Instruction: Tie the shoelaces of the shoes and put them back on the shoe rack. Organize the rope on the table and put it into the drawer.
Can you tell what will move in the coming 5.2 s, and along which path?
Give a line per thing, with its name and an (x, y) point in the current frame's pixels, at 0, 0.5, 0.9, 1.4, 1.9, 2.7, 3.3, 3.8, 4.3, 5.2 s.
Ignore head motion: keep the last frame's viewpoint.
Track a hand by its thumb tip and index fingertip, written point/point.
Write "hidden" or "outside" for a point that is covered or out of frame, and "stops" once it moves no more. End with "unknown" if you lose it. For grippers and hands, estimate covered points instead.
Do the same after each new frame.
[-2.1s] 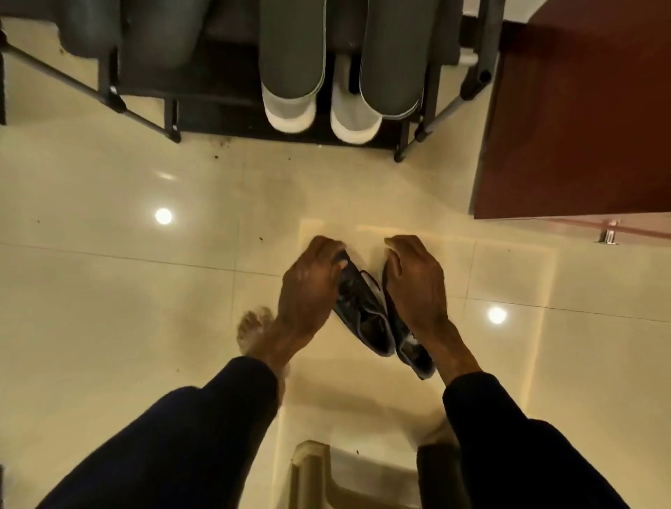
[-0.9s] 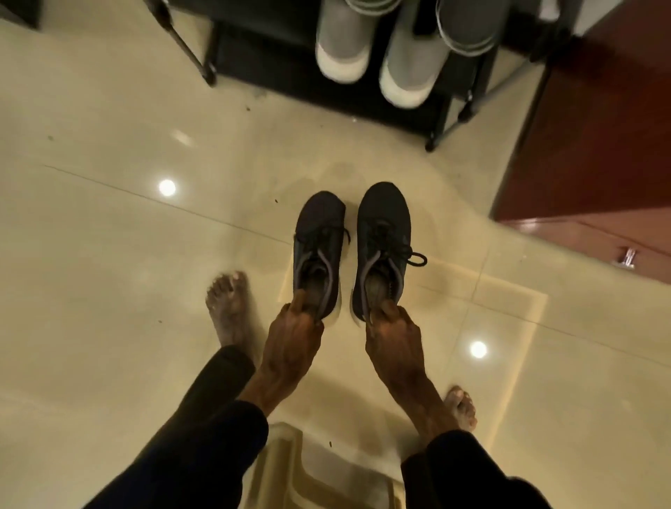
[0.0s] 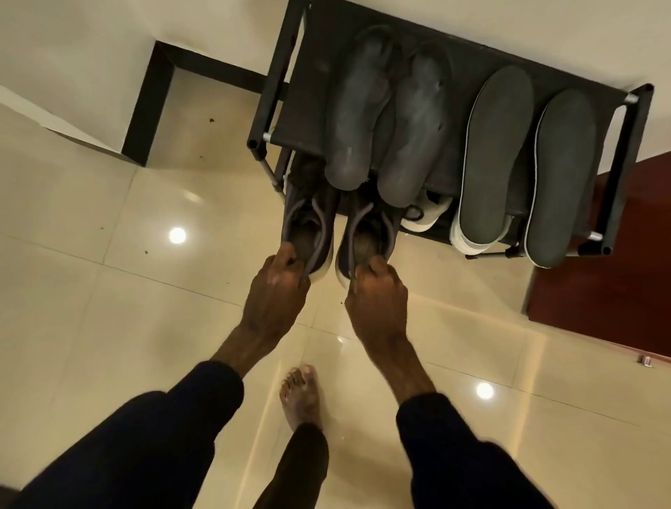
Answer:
black lace-up sneaker (left foot): (309, 213) (316, 173) (311, 183) (311, 183) hidden hidden hidden hidden hidden hidden
black lace-up sneaker (right foot): (368, 226) (353, 198) (362, 201) (362, 201) (362, 201) hidden hidden hidden hidden hidden
left hand: (305, 271)/(300, 267) (321, 186)/(320, 179) (333, 235)/(324, 209) (527, 348)/(515, 331) outside outside outside outside unknown
right hand: (357, 286)/(359, 274) (366, 208)/(366, 199) (364, 247)/(376, 214) (532, 382)/(536, 368) outside outside outside outside unknown

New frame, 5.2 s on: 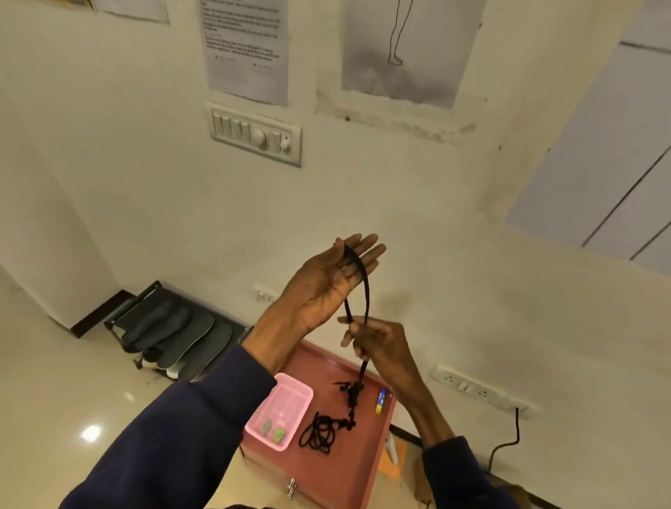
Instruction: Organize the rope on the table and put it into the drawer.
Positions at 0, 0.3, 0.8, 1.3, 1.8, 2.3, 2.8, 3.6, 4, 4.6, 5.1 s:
flat black rope: (363, 294) (346, 290) (357, 293) (349, 277) (341, 270) (318, 251) (319, 243) (315, 250) (312, 249) (313, 264) (298, 239)
left hand: (347, 242)/(366, 242) (344, 250)/(357, 269) (356, 243)/(356, 251) (353, 230)/(366, 280) (336, 238)/(350, 249) (311, 230)/(326, 235) (322, 227)/(332, 230) (311, 224)/(322, 227) (315, 227)/(330, 242) (308, 232)/(312, 242) (290, 215)/(309, 226)
right hand: (354, 323)/(342, 323) (358, 299)/(355, 302) (359, 290)/(346, 294) (365, 277)/(361, 277) (342, 311)/(331, 321) (326, 297)/(328, 317) (341, 283)/(339, 299) (308, 306)/(294, 308) (331, 279)/(322, 281) (314, 296)/(298, 299) (305, 307)/(298, 324)

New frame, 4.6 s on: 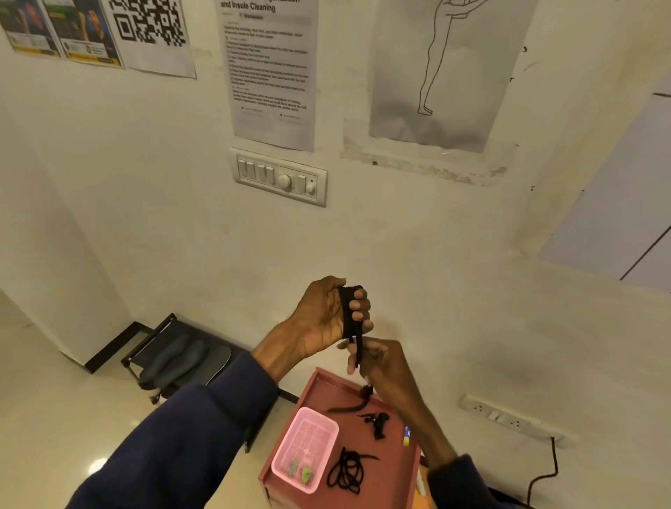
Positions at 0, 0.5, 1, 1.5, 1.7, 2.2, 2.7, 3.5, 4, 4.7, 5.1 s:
flat black rope: (351, 312) (330, 287) (352, 345) (345, 327) (358, 333) (375, 370) (395, 412) (319, 440) (310, 469) outside outside
left hand: (349, 283)/(357, 296) (327, 264)/(348, 276) (364, 310)/(371, 340) (345, 298)/(370, 314) (357, 304)/(383, 325) (372, 308)/(379, 364) (391, 362)/(374, 394) (331, 403)/(320, 444) (296, 462)/(307, 483) outside outside
right hand: (356, 346)/(341, 351) (353, 363)/(347, 382) (374, 322)/(361, 323) (360, 390)/(356, 410) (376, 364)/(373, 369) (383, 350)/(372, 358) (393, 390)/(376, 393) (329, 426)/(319, 435) (325, 483)/(323, 482) outside outside

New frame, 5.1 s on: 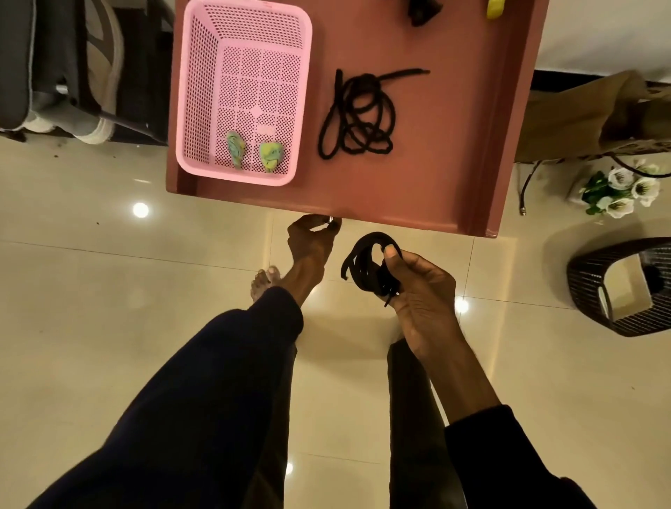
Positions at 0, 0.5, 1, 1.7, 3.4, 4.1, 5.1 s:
flat black rope: (372, 265) (403, 282) (387, 291) (375, 256) (385, 258) stops
reddish-brown drawer: (332, 218) (334, 220) (324, 283) stops
left hand: (340, 221)/(333, 222) (323, 232)/(316, 231) (321, 345)/(317, 334) (321, 290)/(328, 287) (315, 176)/(321, 176) unknown
right hand: (387, 256)/(384, 255) (416, 271)/(415, 272) (399, 280)/(397, 280) (387, 252)/(390, 255) (396, 38)/(390, 54) unknown

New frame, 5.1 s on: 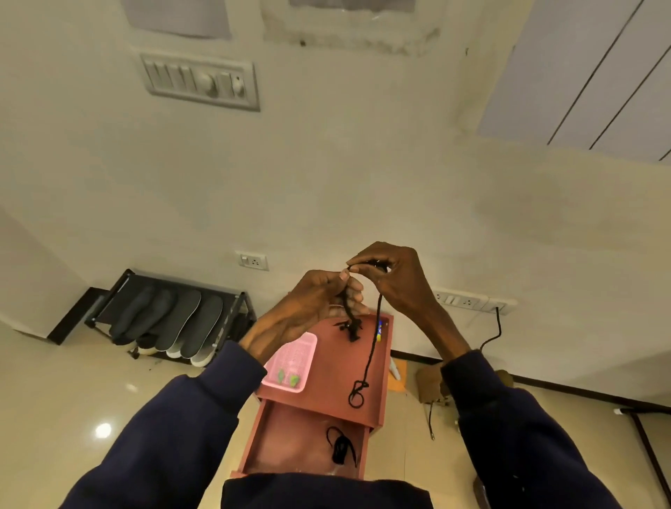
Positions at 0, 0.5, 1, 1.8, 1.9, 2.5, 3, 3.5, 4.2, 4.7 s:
round black rope: (372, 325) (347, 243) (356, 206) (367, 196) (360, 179) (365, 222) (350, 182) (351, 182) (348, 202) (345, 235)
left hand: (346, 272)/(362, 287) (331, 170)/(349, 178) (351, 167)/(369, 174) (366, 161)/(389, 168) (358, 147)/(382, 149) (367, 195)/(395, 214) (350, 168)/(369, 172) (337, 157)/(375, 159) (344, 176)/(376, 187) (350, 210)/(373, 236)
right hand: (356, 265)/(350, 263) (350, 249)/(344, 255) (367, 204)/(356, 214) (387, 188)/(375, 197) (375, 217)/(362, 227) (389, 172)/(382, 177) (370, 211)/(370, 226) (362, 228)/(355, 245) (364, 224)/(358, 238) (367, 196)/(357, 203)

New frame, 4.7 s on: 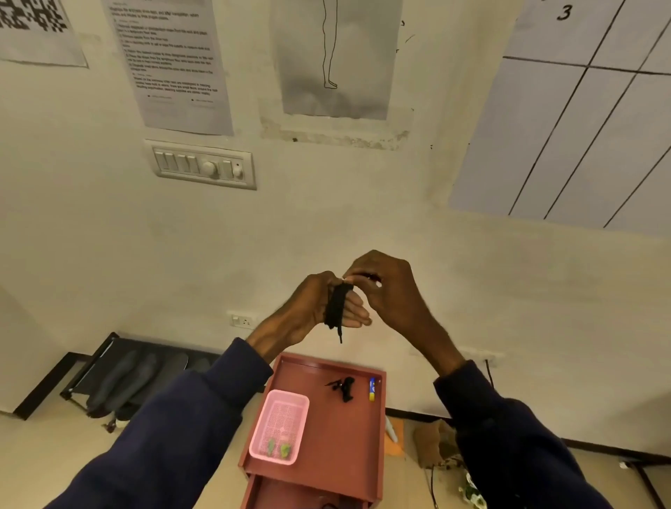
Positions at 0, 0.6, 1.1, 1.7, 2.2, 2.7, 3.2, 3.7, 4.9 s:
flat black rope: hidden outside outside outside outside outside outside outside (340, 485)
round black rope: (337, 305) (316, 372) (283, 473) outside outside outside outside (309, 506) (319, 480)
left hand: (340, 286)/(362, 309) (311, 354)/(317, 360) (287, 454)/(298, 476) outside outside outside/(295, 505) outside/(300, 508) outside/(308, 495) (339, 409)/(335, 395)
right hand: (355, 273)/(347, 280) (325, 360)/(315, 358) (294, 463)/(289, 456) outside outside/(319, 505) outside outside outside (370, 408)/(369, 402)

